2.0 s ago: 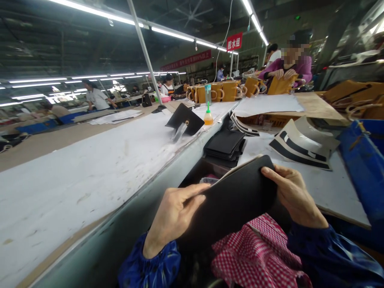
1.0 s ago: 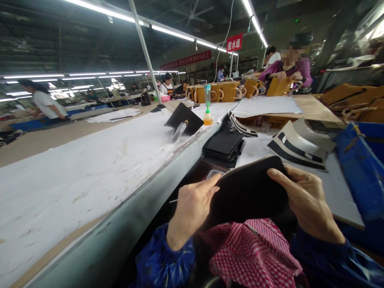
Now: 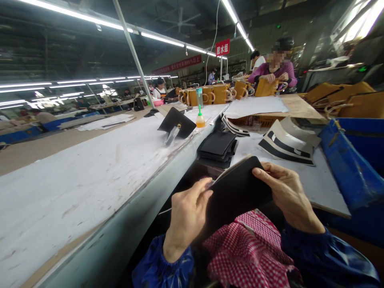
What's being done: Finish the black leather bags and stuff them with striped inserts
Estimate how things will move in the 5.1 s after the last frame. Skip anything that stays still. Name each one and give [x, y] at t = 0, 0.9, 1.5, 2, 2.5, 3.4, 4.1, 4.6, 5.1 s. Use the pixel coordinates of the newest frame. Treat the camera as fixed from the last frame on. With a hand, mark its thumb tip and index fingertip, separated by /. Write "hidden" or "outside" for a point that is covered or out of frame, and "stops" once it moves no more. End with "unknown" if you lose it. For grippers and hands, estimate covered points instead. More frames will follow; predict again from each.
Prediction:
black leather bag panel with handle: [233, 196] [233, 199] [236, 199] [234, 199] [236, 201] [242, 203] [243, 223] [207, 201] [218, 207]
left hand: [207, 190]/[212, 180] [216, 188]/[224, 182] [223, 185]/[229, 178] [218, 184]/[224, 185] [220, 189]/[227, 191] [232, 178]/[235, 188] [230, 175]/[222, 194] [169, 159]/[207, 161] [198, 175]/[201, 177]
right hand: [250, 171]/[252, 172] [248, 172]/[250, 177] [246, 173]/[249, 180] [244, 176]/[249, 183] [249, 176]/[257, 183] [245, 178]/[254, 186] [248, 170]/[241, 185] [226, 174]/[227, 180] [213, 185]/[212, 179]

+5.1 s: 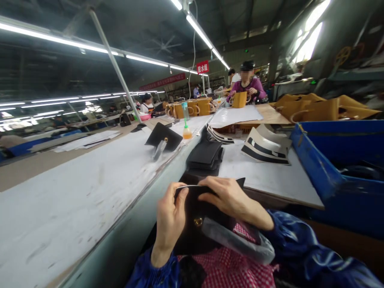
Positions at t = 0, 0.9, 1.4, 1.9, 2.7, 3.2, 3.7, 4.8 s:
black leather bag panel with handle: [205, 218] [234, 212] hidden hidden hidden hidden hidden hidden
bag panel with cream striped back and handle: [164, 138] [164, 138] [164, 138] [161, 138] [126, 183] [137, 184] [148, 186] [211, 213]
black leather sheet: hidden hidden hidden hidden [205, 149] [209, 156] hidden [259, 175]
left hand: [184, 188]/[188, 189] [170, 188]/[170, 183] [149, 192]/[151, 190] [137, 195]/[136, 192] [115, 208]/[116, 206] unknown
right hand: [199, 196]/[198, 190] [265, 193]/[263, 196] [298, 136]/[273, 135] [166, 141]/[166, 139] [186, 157]/[185, 155] [220, 166]/[218, 165] unknown

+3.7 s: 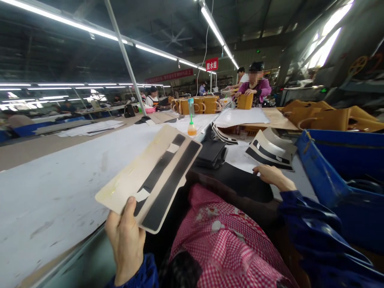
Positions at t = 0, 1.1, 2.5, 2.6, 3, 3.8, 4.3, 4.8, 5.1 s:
bag panel with cream striped back and handle: [153, 178] [214, 211] [190, 221] [190, 221] [189, 218] [191, 222] [205, 227] [206, 229] [207, 226]
black leather sheet: hidden [263, 178] [218, 219] [220, 219] [212, 228] [213, 232] [212, 237] [214, 235] [210, 228]
left hand: [136, 195]/[129, 188] [189, 195]/[192, 195] [187, 202]/[194, 196] [185, 201]/[193, 198] [188, 204]/[195, 190] [191, 209]/[199, 191] [197, 205]/[202, 204] [192, 203]/[199, 196] [185, 202]/[194, 194]

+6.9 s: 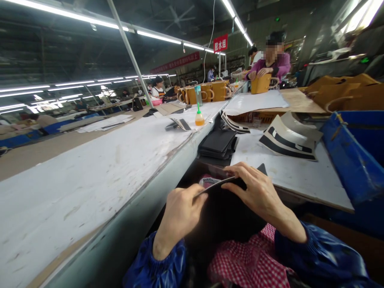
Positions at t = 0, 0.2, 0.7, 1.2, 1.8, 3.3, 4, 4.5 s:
bag panel with cream striped back and handle: [221, 213] [218, 207] [219, 205] [215, 202] [213, 192] [226, 203] [235, 201] [234, 198]
black leather sheet: [223, 214] [220, 208] [220, 205] [217, 202] [214, 193] [228, 204] [237, 202] [236, 199]
left hand: [203, 192]/[208, 196] [203, 193]/[206, 197] [202, 195]/[209, 199] [201, 194]/[206, 198] [191, 185]/[195, 185] [198, 202]/[207, 190] [213, 188]/[219, 179] [219, 183]/[222, 177]
right hand: [223, 181]/[222, 171] [226, 178]/[225, 173] [224, 178]/[218, 177] [219, 176]/[214, 178] [227, 178]/[223, 167] [252, 166]/[258, 171] [254, 166]/[258, 172] [246, 171]/[250, 178]

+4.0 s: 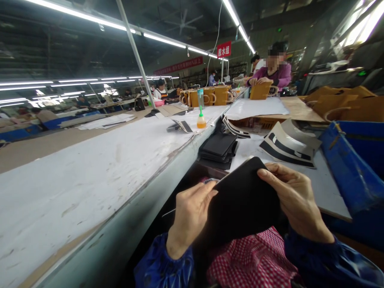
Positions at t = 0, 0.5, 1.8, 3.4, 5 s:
bag panel with cream striped back and handle: [237, 204] [237, 201] [237, 203] [223, 224] outside
left hand: [215, 190]/[222, 182] [222, 185]/[225, 180] [218, 188]/[224, 195] [170, 179]/[199, 161] [155, 176]/[153, 173]
right hand: [256, 171]/[260, 176] [249, 175]/[253, 182] [240, 181]/[235, 170] [231, 171]/[235, 178] outside/[369, 143]

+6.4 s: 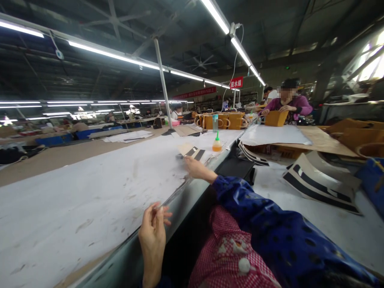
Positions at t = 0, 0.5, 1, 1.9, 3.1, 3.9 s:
bag panel with cream striped back and handle: hidden [176, 199] [170, 200] [168, 204] [247, 281] [237, 261]
black leather sheet: hidden [235, 169] [236, 167] [289, 226] [265, 284] [264, 285]
left hand: [161, 207]/[158, 203] [168, 208]/[163, 203] [155, 210]/[151, 207] [147, 210]/[145, 203] [225, 234]/[227, 211] [222, 231]/[228, 219]

